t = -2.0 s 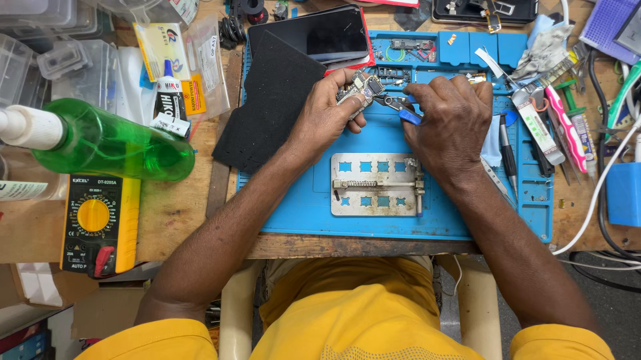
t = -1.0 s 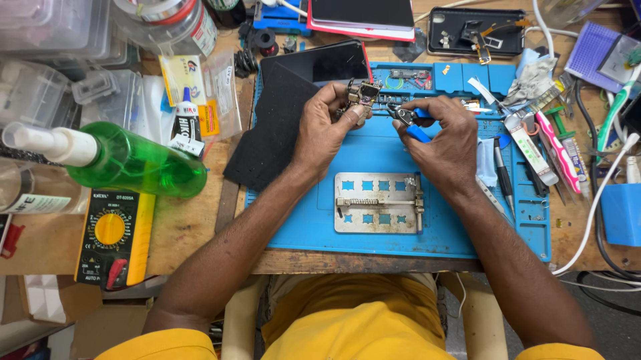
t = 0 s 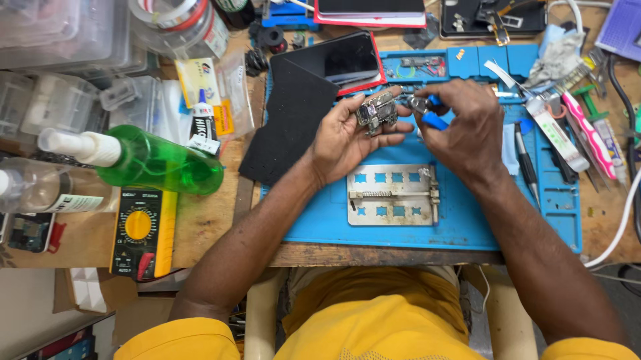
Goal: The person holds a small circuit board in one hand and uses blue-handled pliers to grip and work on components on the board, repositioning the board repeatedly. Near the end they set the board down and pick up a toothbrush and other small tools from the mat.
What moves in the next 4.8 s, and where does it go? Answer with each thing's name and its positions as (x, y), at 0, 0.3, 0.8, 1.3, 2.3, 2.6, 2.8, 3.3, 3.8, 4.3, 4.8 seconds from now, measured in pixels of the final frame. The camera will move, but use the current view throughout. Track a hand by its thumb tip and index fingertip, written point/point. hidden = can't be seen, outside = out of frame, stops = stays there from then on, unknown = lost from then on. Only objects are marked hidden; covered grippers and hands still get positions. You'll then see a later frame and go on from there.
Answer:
small circuit board: (379, 110) (375, 113) (377, 115) (382, 116) (389, 110) (390, 110) (390, 112) (391, 114) (380, 119) (386, 119) (391, 119)
blue-handled pliers: (428, 111) (408, 119) (407, 122) (405, 123) (410, 126) (413, 127) (416, 128) (419, 126) (413, 121) (412, 123) (419, 125)
left hand: (357, 94)/(399, 91) (355, 99)/(390, 87) (358, 103)/(391, 91) (361, 106)/(390, 90) (379, 125)/(399, 90) (380, 122)/(403, 94) (380, 123)/(407, 98) (379, 120)/(402, 102) (358, 107)/(392, 96) (380, 126)/(400, 99) (385, 124)/(408, 101)
right hand: (411, 110)/(418, 96) (408, 124)/(411, 102) (406, 123)/(407, 105) (403, 126)/(408, 110) (410, 128)/(420, 119) (409, 131)/(414, 118) (413, 136)/(414, 125) (421, 136)/(421, 123) (415, 125)/(418, 105) (411, 128)/(418, 109) (421, 127)/(433, 115)

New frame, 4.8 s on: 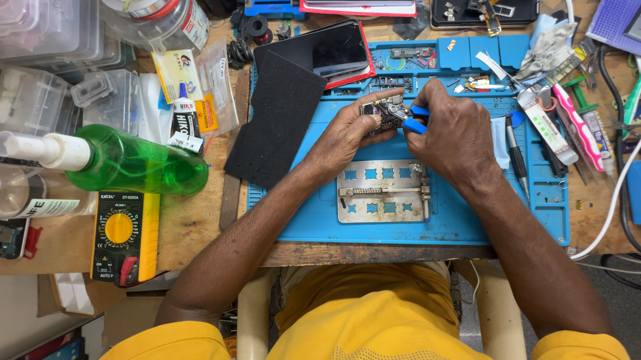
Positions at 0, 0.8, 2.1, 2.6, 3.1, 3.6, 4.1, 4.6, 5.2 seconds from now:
left hand: (375, 118)/(399, 94) (371, 129)/(404, 107) (358, 98)/(392, 91) (371, 128)/(398, 89) (371, 128)/(398, 86) (367, 125)/(392, 94) (371, 123)/(389, 88) (377, 125)/(386, 81) (381, 125)/(383, 79)
right hand: (411, 120)/(423, 108) (419, 142)/(425, 132) (405, 123)/(415, 105) (410, 122)/(419, 111) (405, 132)/(412, 123) (397, 127)/(416, 107) (404, 122)/(416, 106) (405, 125)/(416, 109) (401, 129)/(413, 112)

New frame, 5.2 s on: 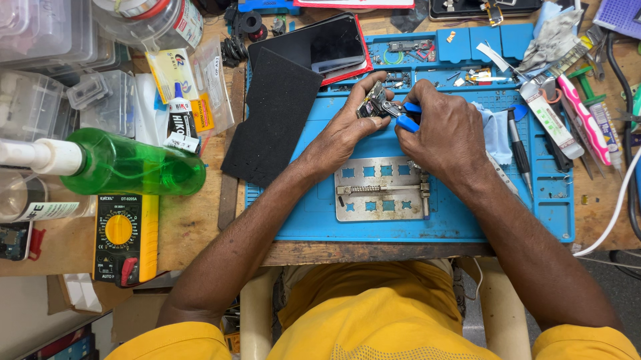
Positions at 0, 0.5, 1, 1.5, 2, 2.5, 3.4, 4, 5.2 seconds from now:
small circuit board: (373, 102) (373, 102) (374, 104) (381, 97) (369, 101) (380, 99) (384, 93) (386, 95) (375, 113)
blue-handled pliers: (404, 115) (403, 116) (404, 120) (411, 117) (417, 102) (406, 105) (410, 108) (412, 110) (410, 119)
left hand: (380, 121)/(381, 73) (381, 120)/(380, 73) (382, 125)/(382, 75) (375, 105)/(386, 91) (365, 98)/(373, 89) (352, 87)/(386, 74) (372, 114)/(379, 67) (378, 122)/(381, 67) (357, 94)/(396, 97)
right hand: (401, 124)/(413, 107) (402, 126)/(412, 108) (408, 129)/(414, 118) (408, 132)/(409, 134) (419, 106)/(424, 89) (407, 114)/(414, 95) (408, 115)/(407, 87) (409, 121)/(408, 100) (414, 131)/(409, 121)

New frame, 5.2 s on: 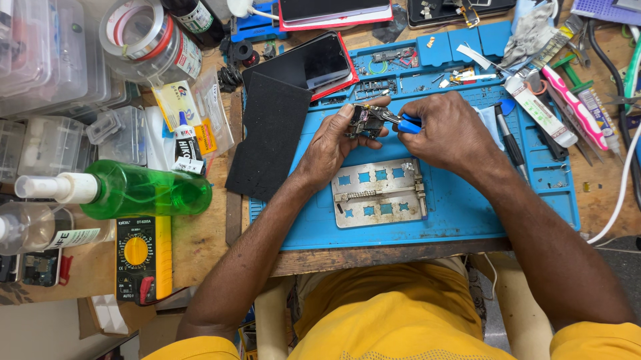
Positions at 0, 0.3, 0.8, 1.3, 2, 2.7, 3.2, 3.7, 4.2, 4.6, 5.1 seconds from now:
small circuit board: (366, 121) (361, 119) (368, 112) stops
left hand: (345, 106)/(385, 104) (334, 101)/(380, 102) (346, 107)/(372, 87) (350, 108)/(370, 85) (354, 112)/(368, 85) (366, 120)/(369, 81) (348, 108)/(369, 91) (359, 113)/(367, 89) (364, 118)/(369, 89) stops
right hand: (408, 134)/(402, 125) (409, 127)/(405, 119) (400, 122)/(399, 105) (400, 126)/(399, 108) (400, 129)/(402, 113) (405, 125)/(403, 123) (403, 123)/(408, 125) (403, 119)/(405, 91) (401, 119)/(402, 92) (400, 119)/(403, 96) (404, 119)/(406, 103)

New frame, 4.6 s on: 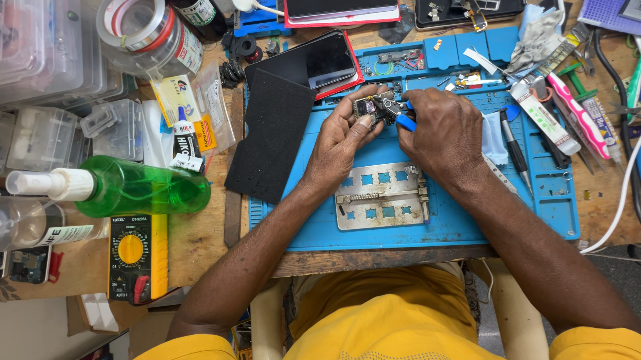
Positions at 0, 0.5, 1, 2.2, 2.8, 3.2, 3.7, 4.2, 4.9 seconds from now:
right hand: (403, 121)/(407, 98) (408, 121)/(410, 105) (414, 122)/(418, 124) (409, 126)/(408, 103) (405, 120)/(406, 101) (404, 119)/(406, 100) (401, 122)/(402, 104) stops

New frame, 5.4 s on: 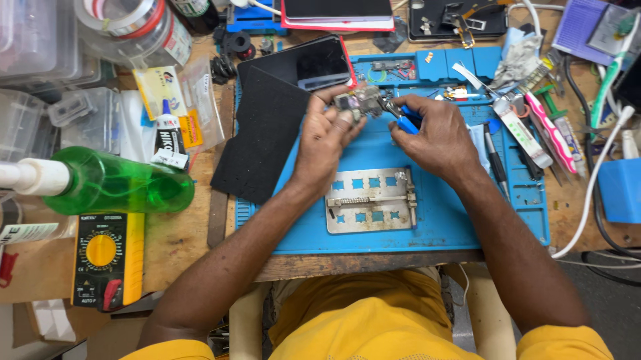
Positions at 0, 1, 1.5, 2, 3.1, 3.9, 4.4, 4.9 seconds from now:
small circuit board: (359, 101) (370, 114) (371, 120) (365, 117) (349, 102) (343, 105) (346, 110) (349, 110)
blue-handled pliers: (403, 117) (416, 132) (409, 136) (423, 138) (380, 116) (384, 114) (389, 120) (404, 114)
left hand: (350, 113)/(349, 89) (373, 119)/(376, 118) (377, 125)/(374, 131) (357, 118)/(365, 106) (355, 109)/(357, 81) (346, 109)/(348, 86) (352, 107)/(358, 111) (347, 119)/(350, 87)
right hand: (393, 126)/(395, 105) (419, 137)/(399, 118) (411, 140)/(390, 118) (427, 144)/(409, 119) (379, 123)/(367, 86) (384, 120)/(374, 84) (387, 127)/(373, 93) (399, 126)/(385, 91)

